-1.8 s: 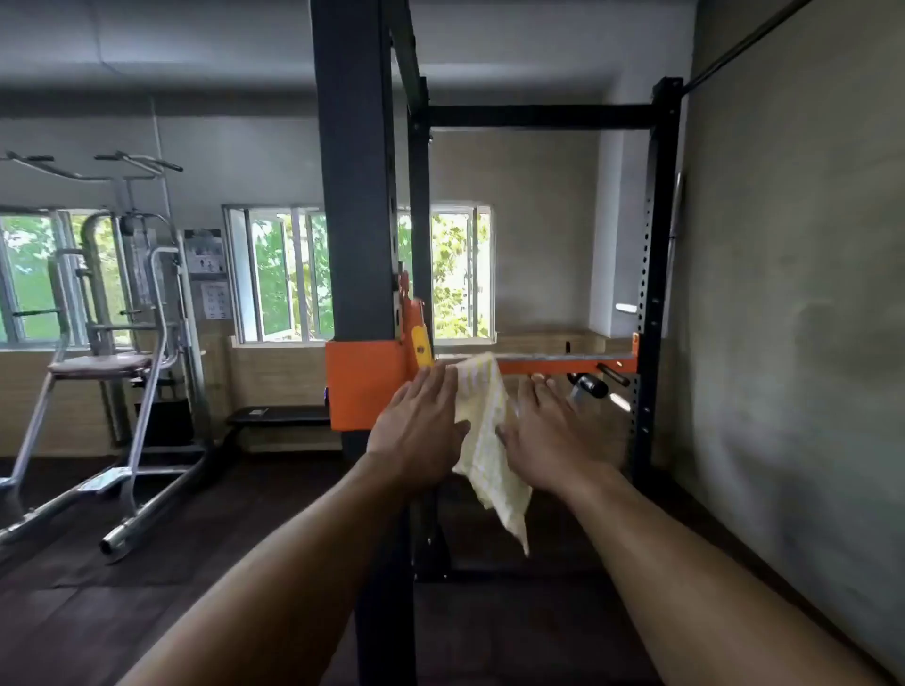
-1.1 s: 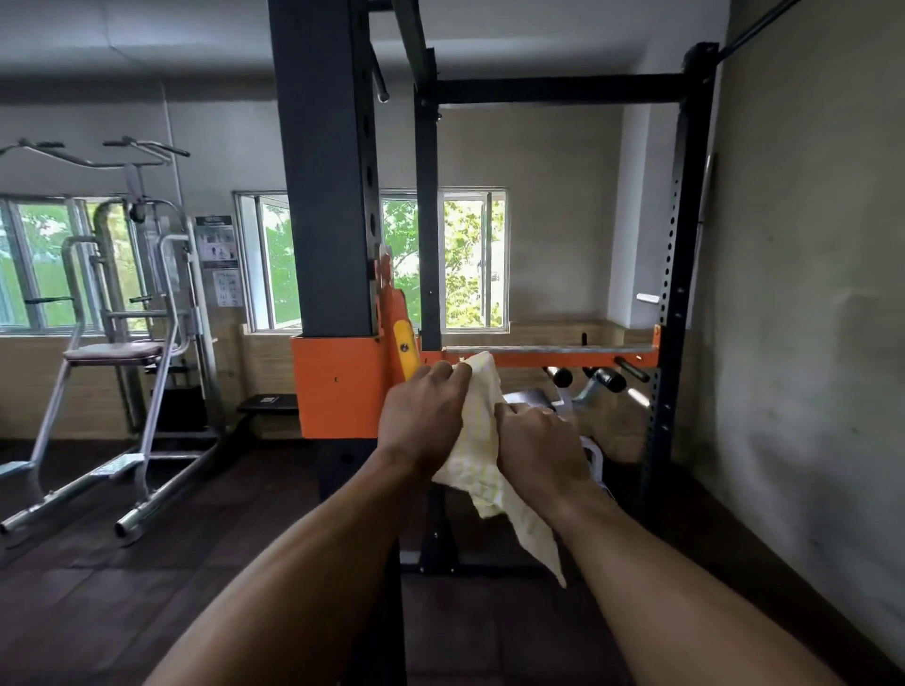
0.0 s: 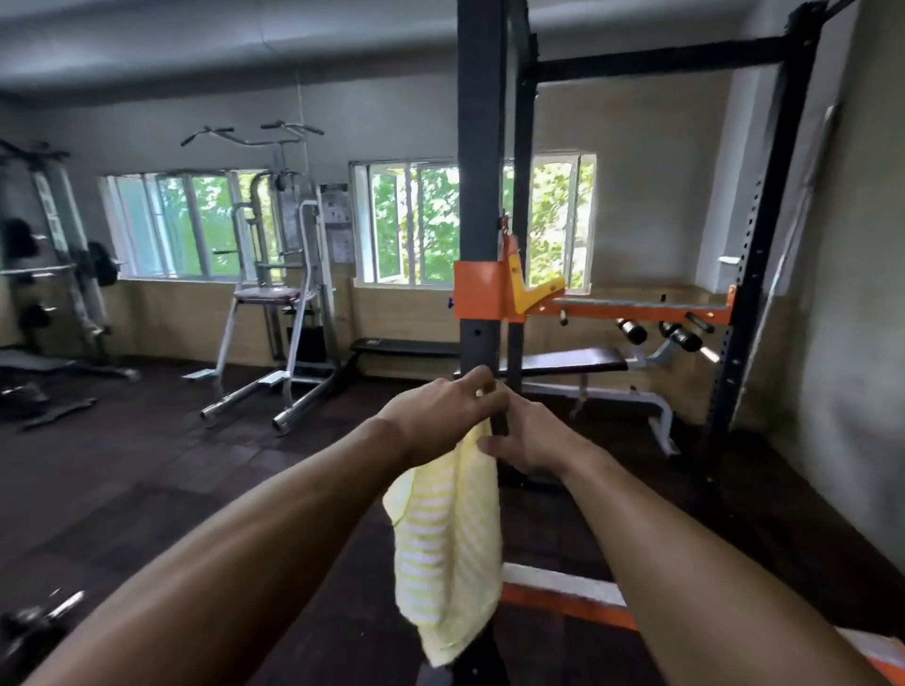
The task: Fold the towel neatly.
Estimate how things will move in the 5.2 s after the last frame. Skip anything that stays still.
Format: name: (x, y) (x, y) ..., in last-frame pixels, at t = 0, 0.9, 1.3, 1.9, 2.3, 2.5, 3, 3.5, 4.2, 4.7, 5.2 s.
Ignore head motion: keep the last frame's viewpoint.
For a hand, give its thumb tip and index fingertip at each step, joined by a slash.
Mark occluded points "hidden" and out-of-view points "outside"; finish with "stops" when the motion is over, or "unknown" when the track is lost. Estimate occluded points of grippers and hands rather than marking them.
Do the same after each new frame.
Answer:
yellow and white striped towel: (447, 537) outside (350, 673) (333, 616) (329, 668) outside (329, 666) (353, 677) outside (311, 666) (328, 640)
left hand: (449, 415)/(500, 395) (294, 626)/(283, 605) (257, 612)/(260, 607) (216, 572)/(210, 570) (267, 607)/(264, 609) (322, 591)/(321, 594) (320, 561)/(313, 576) (341, 608)/(337, 607) (281, 579)/(293, 585) (251, 589)/(257, 614) (257, 570)/(271, 585)
right hand: (481, 440)/(474, 382) (392, 683)/(416, 657) (434, 647)/(439, 628) (434, 559)/(449, 568) (399, 573)/(402, 570) (360, 570)/(362, 573) (367, 564)/(376, 559) (372, 559)/(362, 563) (315, 648)/(331, 637) (402, 595)/(391, 583) (403, 538)/(396, 534)

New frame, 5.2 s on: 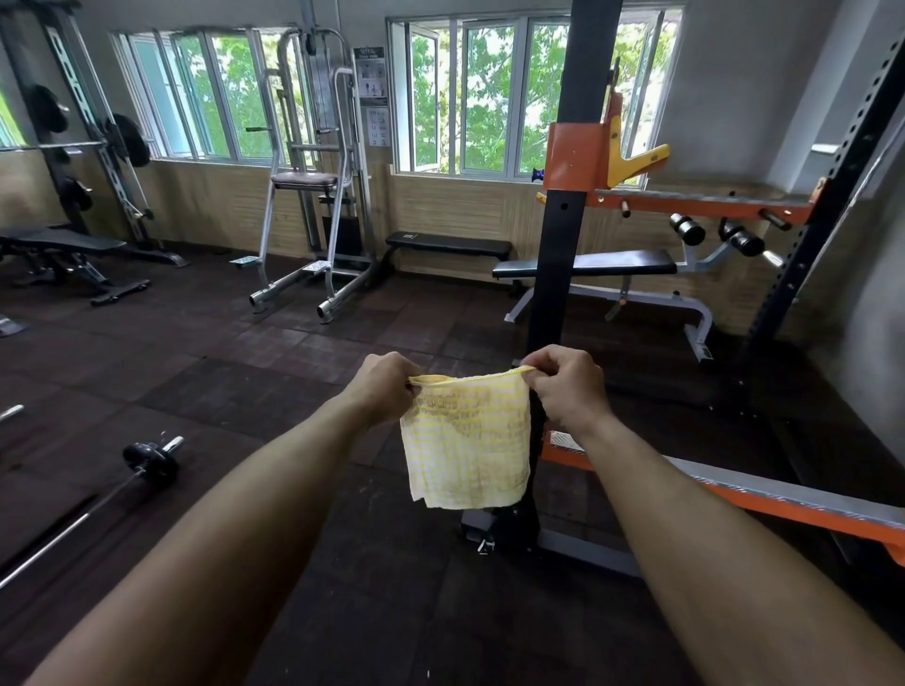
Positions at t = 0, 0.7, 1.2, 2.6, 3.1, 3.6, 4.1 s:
yellow and white striped towel: (468, 438) (467, 450) (466, 422) (482, 445) (473, 458) (480, 446) (477, 423)
left hand: (404, 386)/(416, 399) (398, 393)/(418, 401) (410, 359)/(419, 365) (443, 382)/(436, 374) (438, 393)/(416, 377) (442, 403)/(434, 389) (418, 399)/(414, 410)
right hand: (528, 368)/(522, 365) (523, 398)/(530, 395) (526, 370)/(526, 386) (524, 415)/(531, 376) (529, 418)/(533, 378) (527, 413)/(526, 397) (538, 403)/(532, 408)

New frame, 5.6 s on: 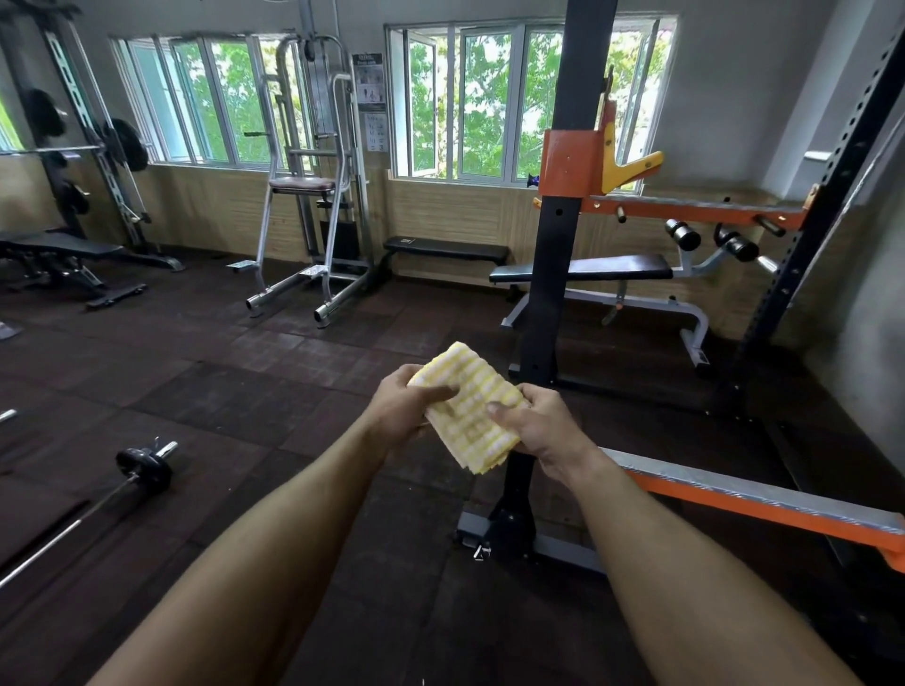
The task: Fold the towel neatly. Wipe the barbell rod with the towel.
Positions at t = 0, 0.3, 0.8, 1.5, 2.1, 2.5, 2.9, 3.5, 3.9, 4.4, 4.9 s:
yellow and white striped towel: (468, 406) (465, 442) (439, 460) (178, 492) outside outside outside outside outside (12, 577) (15, 576)
left hand: (458, 390)/(446, 377) (446, 461)/(455, 404) (404, 463)/(423, 429) (124, 509)/(134, 481) outside outside outside outside outside outside outside
right hand: (487, 409)/(492, 408) (485, 428)/(476, 421) (485, 487)/(463, 459) (245, 491)/(208, 475) (29, 422)/outside outside outside (11, 504)/outside (31, 545)/(5, 552) (42, 570)/(26, 569) (7, 586)/outside

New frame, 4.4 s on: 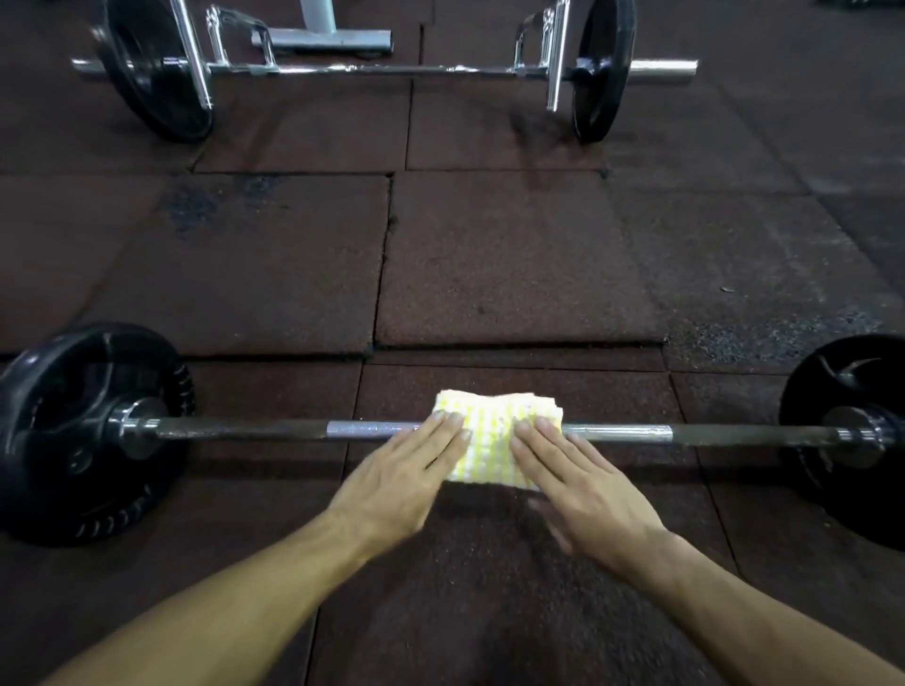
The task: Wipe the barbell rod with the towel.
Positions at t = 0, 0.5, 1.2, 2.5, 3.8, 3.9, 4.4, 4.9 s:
yellow and white striped towel: (493, 437) (498, 435) (524, 431) (561, 433) (692, 434) (684, 432) (703, 432) (746, 435)
left hand: (433, 474)/(460, 429) (423, 449)/(423, 414) (432, 436)/(455, 394) (450, 431)/(460, 389) (528, 450)/(536, 420) (524, 454)/(536, 420) (558, 452)/(569, 414) (650, 427)/(667, 413)
right hand: (539, 494)/(521, 444) (473, 448)/(477, 400) (491, 437)/(493, 395) (546, 441)/(543, 401) (660, 438)/(656, 413) (631, 432)/(632, 415) (665, 428)/(665, 417) (701, 430)/(700, 412)

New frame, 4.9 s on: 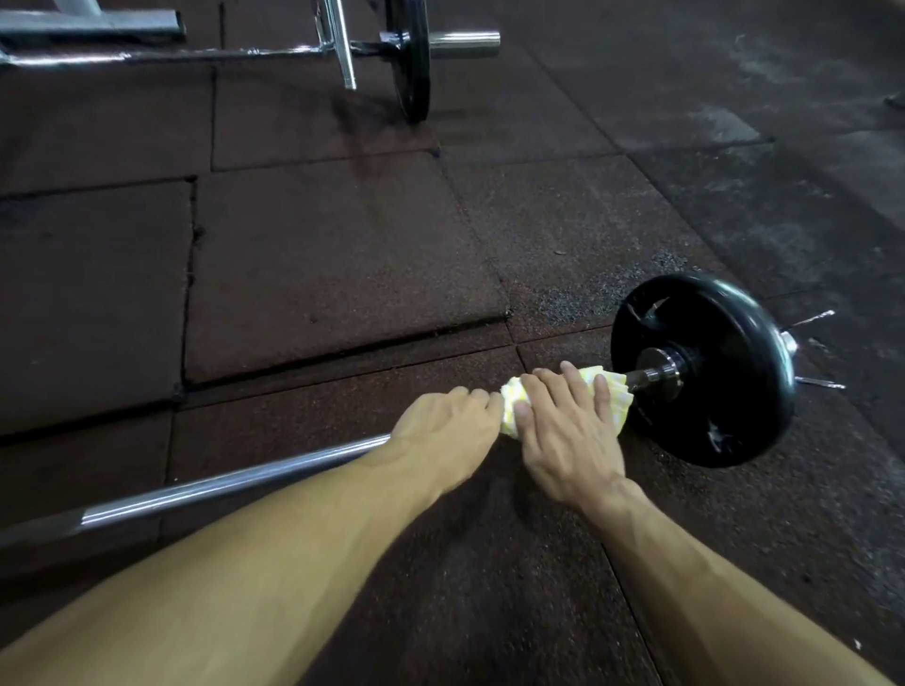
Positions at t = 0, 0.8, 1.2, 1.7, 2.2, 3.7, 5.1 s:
yellow and white striped towel: (566, 400) (606, 389) (619, 387) (597, 394) (537, 408) (572, 397) (603, 385)
left hand: (473, 417)/(490, 397) (471, 425)/(503, 374) (466, 429)/(499, 378) (468, 428)/(500, 382) (409, 445)/(444, 397) (469, 444)/(482, 412) (474, 430)/(485, 387)
right hand: (524, 406)/(528, 386) (574, 392)/(576, 363) (588, 388)/(590, 360) (556, 399)/(557, 372) (486, 430)/(487, 394) (549, 414)/(544, 375) (576, 391)/(577, 358)

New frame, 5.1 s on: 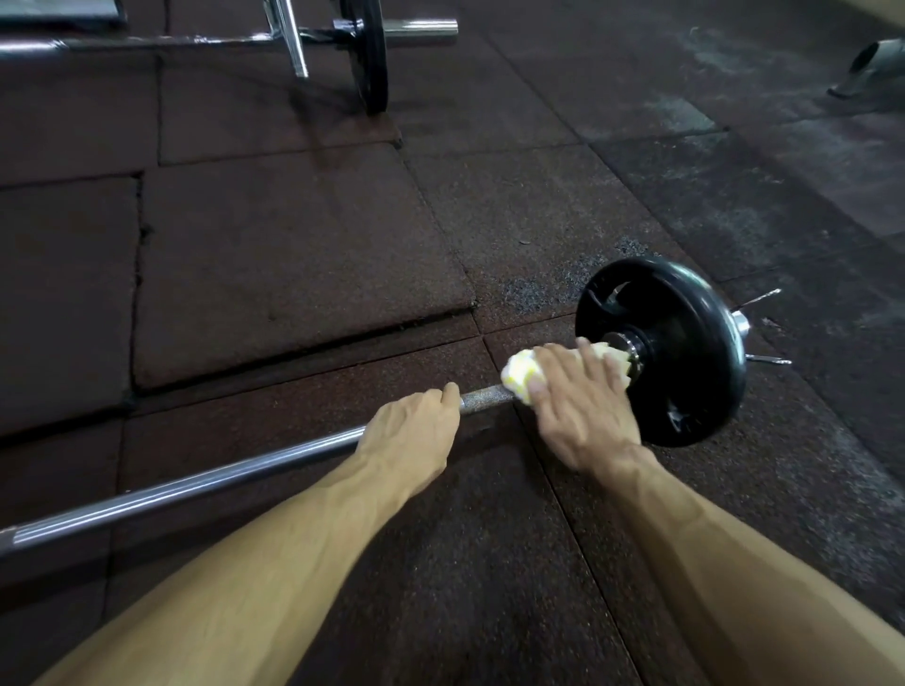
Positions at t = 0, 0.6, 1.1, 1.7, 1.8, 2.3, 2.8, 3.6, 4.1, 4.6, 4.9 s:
yellow and white striped towel: (566, 372) (559, 378) (546, 381) (484, 395) (510, 386) (470, 398) (467, 401) (452, 402) (434, 409) (398, 423) (404, 417)
left hand: (439, 423)/(449, 379) (455, 429)/(448, 390) (443, 415)/(444, 407) (420, 431)/(414, 411) (407, 450)/(401, 402) (334, 447)/(338, 437) (317, 454)/(323, 442) (315, 460)/(302, 445) (301, 466)/(304, 450) (270, 470)/(277, 452) (272, 482)/(266, 432)
right hand: (540, 379)/(540, 347) (522, 383)/(524, 355) (498, 401)/(498, 367) (456, 417)/(453, 381) (479, 400)/(481, 371) (434, 425)/(440, 389) (436, 417)/(447, 394) (424, 428)/(432, 386) (390, 439)/(398, 394) (363, 461)/(364, 405) (381, 452)/(375, 399)

